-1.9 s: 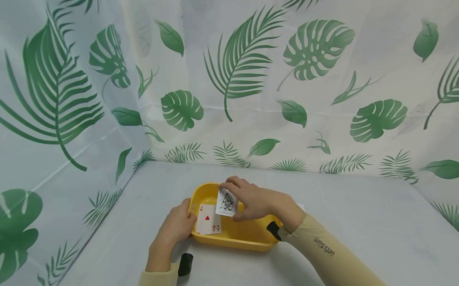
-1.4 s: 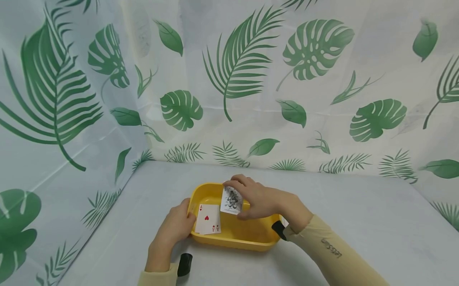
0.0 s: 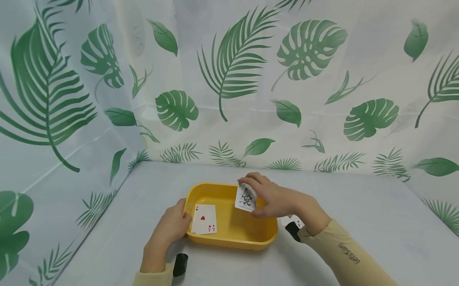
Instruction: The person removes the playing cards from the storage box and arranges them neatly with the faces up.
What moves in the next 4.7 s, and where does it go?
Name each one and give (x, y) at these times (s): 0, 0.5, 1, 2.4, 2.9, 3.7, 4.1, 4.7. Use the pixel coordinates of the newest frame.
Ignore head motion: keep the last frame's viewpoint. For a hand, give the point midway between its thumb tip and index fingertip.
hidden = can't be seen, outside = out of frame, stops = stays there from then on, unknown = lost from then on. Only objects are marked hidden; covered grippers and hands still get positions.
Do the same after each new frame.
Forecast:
black-and-white joker playing card: (246, 198) (254, 196) (267, 195) (293, 201) (301, 205) (313, 214) (315, 217) (315, 218)
right hand: (252, 197) (259, 196) (273, 195) (298, 200) (305, 204) (318, 216) (320, 219) (321, 220)

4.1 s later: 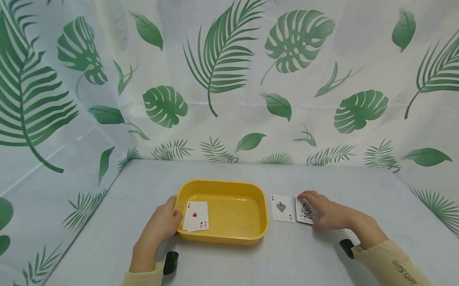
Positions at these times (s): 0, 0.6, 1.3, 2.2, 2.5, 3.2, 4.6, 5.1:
right hand: (311, 212) (312, 214) (312, 214) (308, 207) (307, 200) (295, 191) (256, 180) (244, 176)

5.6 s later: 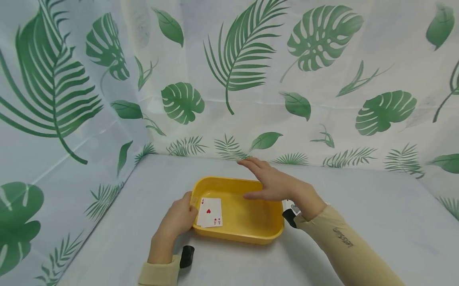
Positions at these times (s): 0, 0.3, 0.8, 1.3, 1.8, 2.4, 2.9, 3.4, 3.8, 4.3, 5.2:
right hand: (248, 178) (243, 179) (232, 185) (222, 194) (219, 204) (218, 211) stops

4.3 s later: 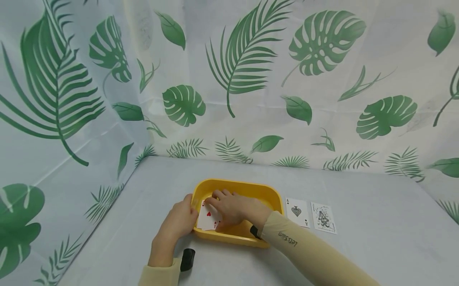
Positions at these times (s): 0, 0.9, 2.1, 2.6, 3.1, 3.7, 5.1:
ace of hearts playing card: (209, 214) (209, 214) (216, 207) (219, 202) (226, 198) (238, 191) (275, 189)
right hand: (218, 216) (217, 217) (221, 211) (226, 207) (234, 202) (246, 193) (282, 192)

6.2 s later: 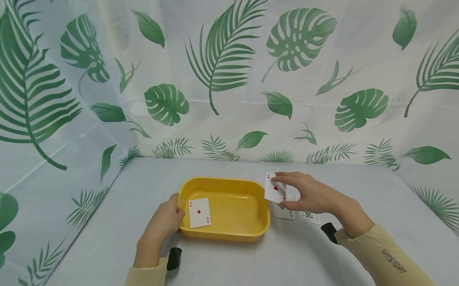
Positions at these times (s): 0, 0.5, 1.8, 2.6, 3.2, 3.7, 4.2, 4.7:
ace of hearts playing card: (275, 188) (281, 196) (281, 233) (280, 240) (279, 240) stops
right hand: (283, 192) (288, 198) (287, 236) (286, 245) (283, 245) (288, 229) (288, 217) (286, 206)

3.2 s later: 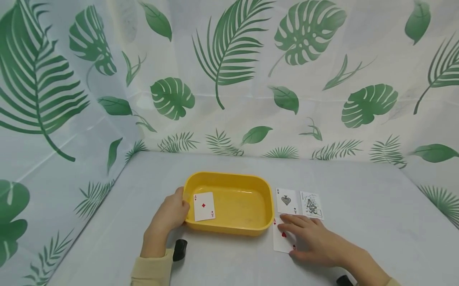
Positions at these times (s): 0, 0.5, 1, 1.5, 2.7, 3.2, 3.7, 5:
right hand: (288, 240) (293, 225) (293, 213) (291, 202) (269, 187) (251, 185) (233, 186) (216, 184)

